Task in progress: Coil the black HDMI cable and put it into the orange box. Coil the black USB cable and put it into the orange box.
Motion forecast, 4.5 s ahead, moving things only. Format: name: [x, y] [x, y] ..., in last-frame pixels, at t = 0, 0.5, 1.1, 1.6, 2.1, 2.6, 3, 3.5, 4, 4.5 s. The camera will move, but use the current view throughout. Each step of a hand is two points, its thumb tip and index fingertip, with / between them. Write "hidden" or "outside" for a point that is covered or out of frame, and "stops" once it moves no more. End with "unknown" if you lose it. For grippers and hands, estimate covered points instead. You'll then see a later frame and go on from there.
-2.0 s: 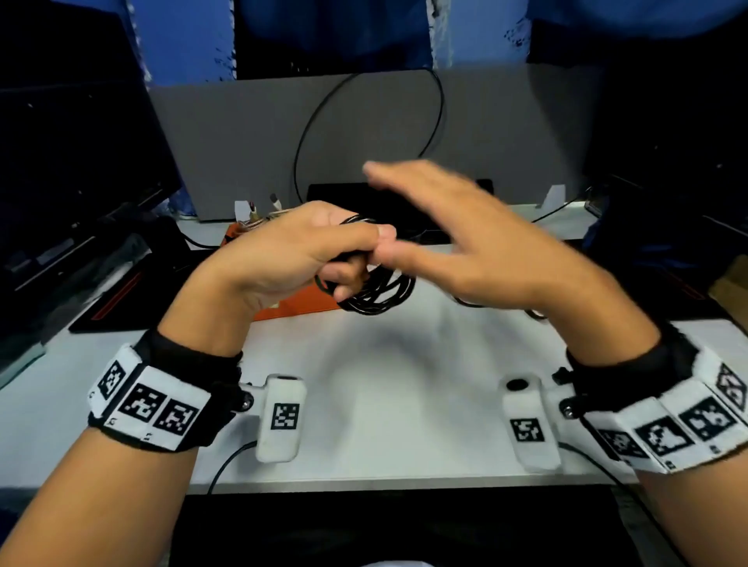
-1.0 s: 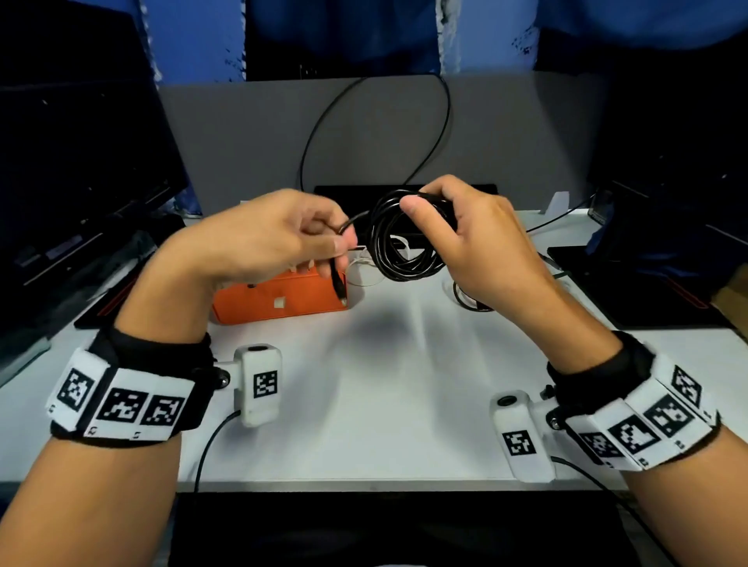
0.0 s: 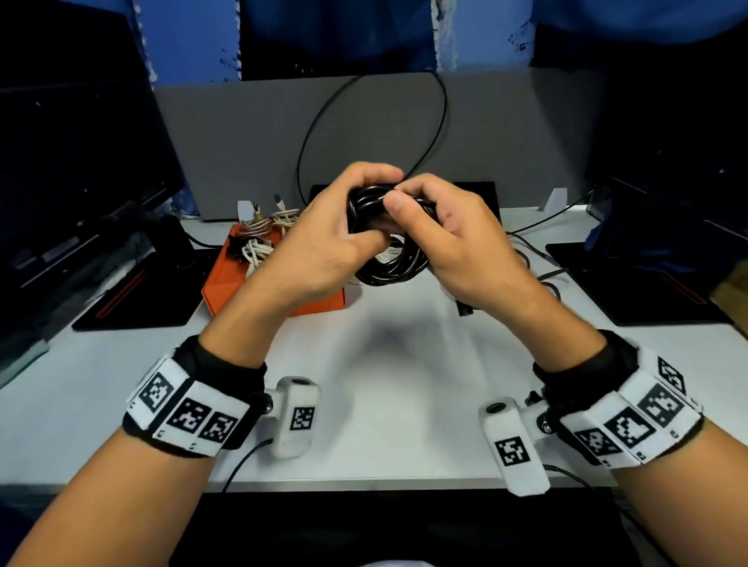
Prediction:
glossy black cable: [389, 240] [404, 231] [406, 228] [388, 225] [385, 237] [383, 202] [419, 200] [462, 222] [447, 258] [428, 251]
dark braided cable with purple strap: [538, 278] [538, 278] [538, 278] [538, 278] [538, 278] [538, 278] [538, 278] [538, 278] [526, 290] [559, 305]
left hand: [383, 243]/[395, 190] [379, 166]/[380, 199] [376, 167]/[387, 196] [375, 169]/[372, 163] [393, 192]/[391, 187] [375, 151]/[373, 164] [412, 195]/[415, 194] [468, 240]/[453, 227] [439, 251]/[437, 251] [434, 234]/[432, 236]
right hand: [390, 199]/[384, 212] [426, 184]/[403, 223] [409, 199]/[399, 201] [375, 206]/[368, 220] [407, 252]/[403, 222] [444, 191]/[437, 216] [471, 175]/[456, 193] [480, 208]/[471, 214] [480, 273]/[491, 278] [513, 312]/[517, 295]

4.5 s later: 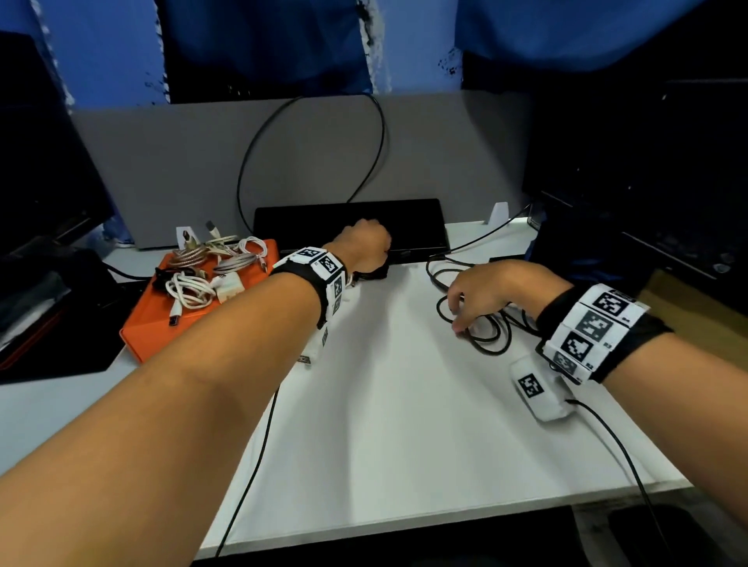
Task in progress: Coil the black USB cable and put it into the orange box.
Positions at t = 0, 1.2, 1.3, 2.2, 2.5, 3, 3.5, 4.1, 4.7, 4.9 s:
glossy black cable: [374, 271] hidden hidden hidden hidden hidden hidden hidden hidden [341, 278]
dark braided cable with purple strap: [485, 327] [322, 346] [323, 340] [354, 283] [333, 320] [320, 310] [324, 308] [325, 307] [358, 316] [357, 312]
left hand: [378, 254]/[378, 255] [367, 250]/[376, 265] [369, 245]/[373, 265] [284, 250]/[293, 263] [291, 237]/[299, 254] [281, 226]/[279, 251] [295, 251]/[295, 276] [243, 208]/[236, 205] [336, 279]/[322, 258] [309, 278]/[320, 261]
right hand: [456, 330]/[460, 311] [354, 237]/[350, 173] [324, 264]/[331, 216] [479, 218]/[495, 244] [319, 271]/[332, 253] [336, 282]/[346, 293] [350, 271]/[363, 288] [360, 263]/[381, 286] [361, 250]/[381, 284] [357, 237]/[374, 264]

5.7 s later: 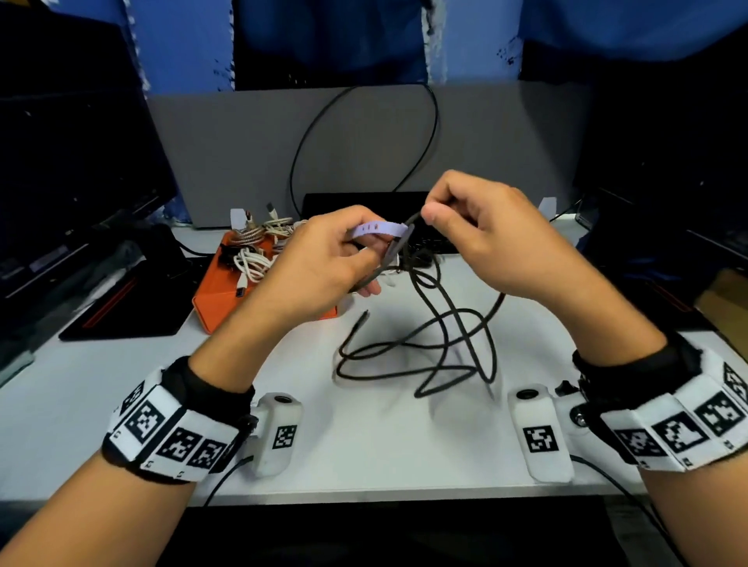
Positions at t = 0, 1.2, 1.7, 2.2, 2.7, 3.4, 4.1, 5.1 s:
dark braided cable with purple strap: [430, 327] [475, 337] [396, 165] [393, 209] [357, 292] [473, 327] [445, 372] [390, 230]
left hand: [381, 248]/[387, 243] [409, 256]/[408, 280] [191, 120]/[216, 151] [375, 207]/[401, 239] [356, 196]/[380, 181] [386, 220]/[425, 235] [373, 245]/[388, 250] [294, 147]/[331, 144]
right hand: [426, 211]/[435, 229] [407, 239]/[416, 238] [523, 251]/[531, 236] [412, 205]/[406, 204] [368, 318]/[372, 327] [437, 180]/[412, 191] [394, 273]/[395, 282] [392, 242]/[360, 243]

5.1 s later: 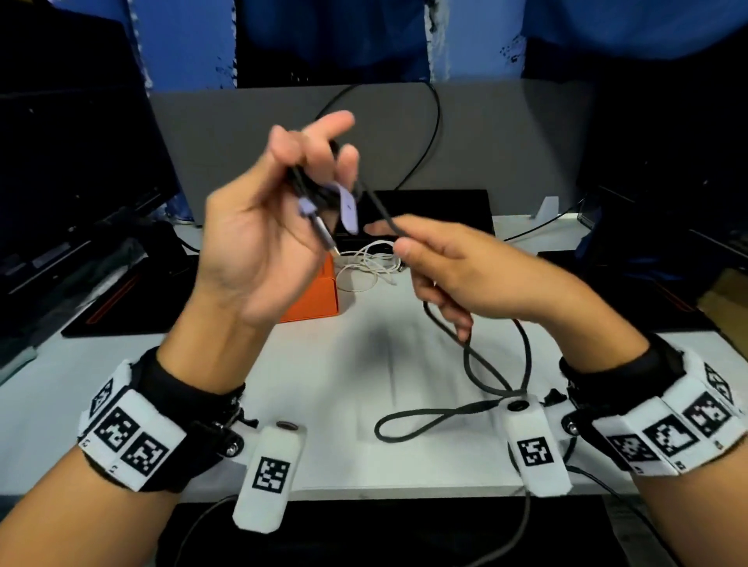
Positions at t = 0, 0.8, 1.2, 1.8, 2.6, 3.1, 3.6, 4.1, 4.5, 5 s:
dark braided cable with purple strap: [392, 228] [309, 185] [356, 232] [316, 202] [397, 267] [287, 181] [315, 227] [252, 139] [366, 239] [311, 190]
left hand: [295, 144]/[333, 141] [269, 131]/[281, 166] [362, 184]/[380, 214] [285, 133]/[330, 125] [397, 212]/[451, 235] [262, 130]/[316, 109] [327, 235]/[327, 253] [243, 116]/[257, 92] [350, 186]/[382, 201] [289, 137]/[342, 122]
right hand: [394, 240]/[362, 241] [485, 208]/[508, 222] [411, 234]/[402, 197] [379, 295]/[383, 312] [399, 224]/[422, 252] [426, 294]/[426, 294] [444, 225]/[449, 245] [479, 254]/[493, 258] [403, 233]/[393, 174] [386, 287]/[365, 293]

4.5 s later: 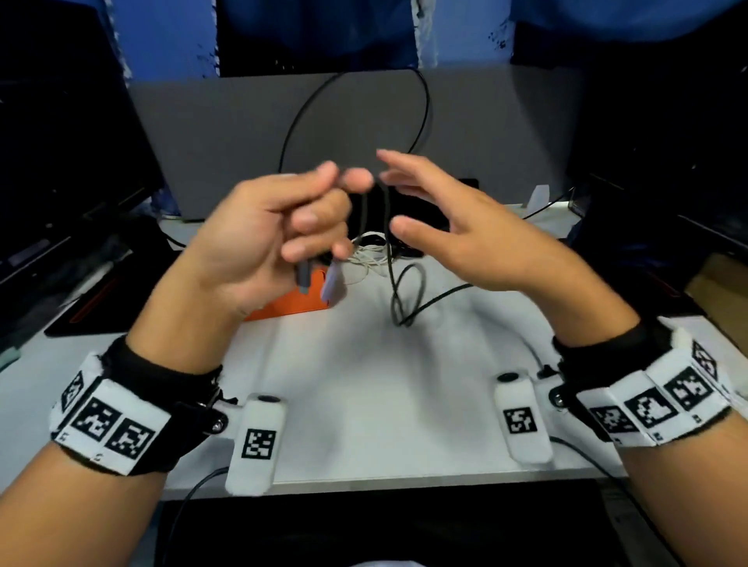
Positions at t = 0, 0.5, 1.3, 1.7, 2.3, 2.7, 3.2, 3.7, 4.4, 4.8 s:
dark braided cable with purple strap: [351, 228] [294, 179] [378, 255] [288, 182] [339, 239] [295, 224] [252, 195] [247, 191] [323, 209] [251, 175]
left hand: [333, 174]/[366, 189] [268, 124]/[322, 107] [376, 193]/[434, 197] [259, 138]/[282, 109] [353, 240]/[368, 279] [318, 239]/[294, 261] [270, 200]/[254, 231] [271, 198]/[248, 227] [341, 216]/[322, 245] [270, 160]/[264, 198]
right hand: [390, 222]/[378, 161] [375, 278]/[353, 284] [412, 199]/[416, 227] [409, 232]/[446, 249] [416, 201]/[417, 219] [527, 111]/[519, 150] [516, 202]/[522, 213] [573, 82]/[532, 125] [512, 114]/[499, 156] [498, 192]/[507, 193]

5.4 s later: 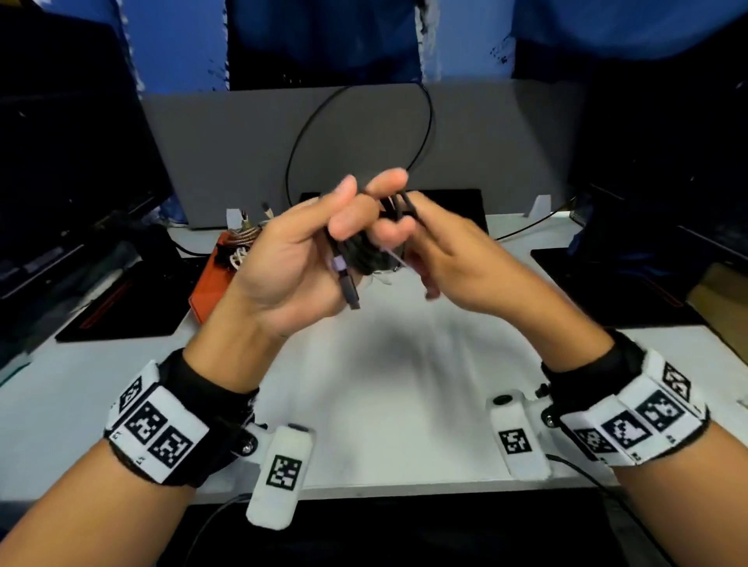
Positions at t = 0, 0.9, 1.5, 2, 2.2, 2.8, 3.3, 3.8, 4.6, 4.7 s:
dark braided cable with purple strap: [374, 240] [397, 245] [336, 204] [394, 261] [385, 257] [416, 226] [411, 241] [398, 233] [401, 253] [407, 248]
left hand: [355, 183]/[403, 193] [383, 211]/[413, 236] [368, 206]/[375, 232] [387, 211]/[409, 261] [381, 199]/[388, 243] [372, 212]/[372, 249] [386, 226]/[383, 219] [389, 206]/[370, 206] [395, 234]/[386, 241] [401, 209]/[390, 243]
right hand: [399, 220]/[381, 218] [415, 185]/[395, 213] [372, 290]/[372, 302] [405, 177]/[374, 245] [382, 185]/[383, 244] [417, 170]/[440, 217] [402, 192]/[426, 229] [406, 175]/[416, 226] [392, 190]/[412, 234] [400, 182]/[417, 227]

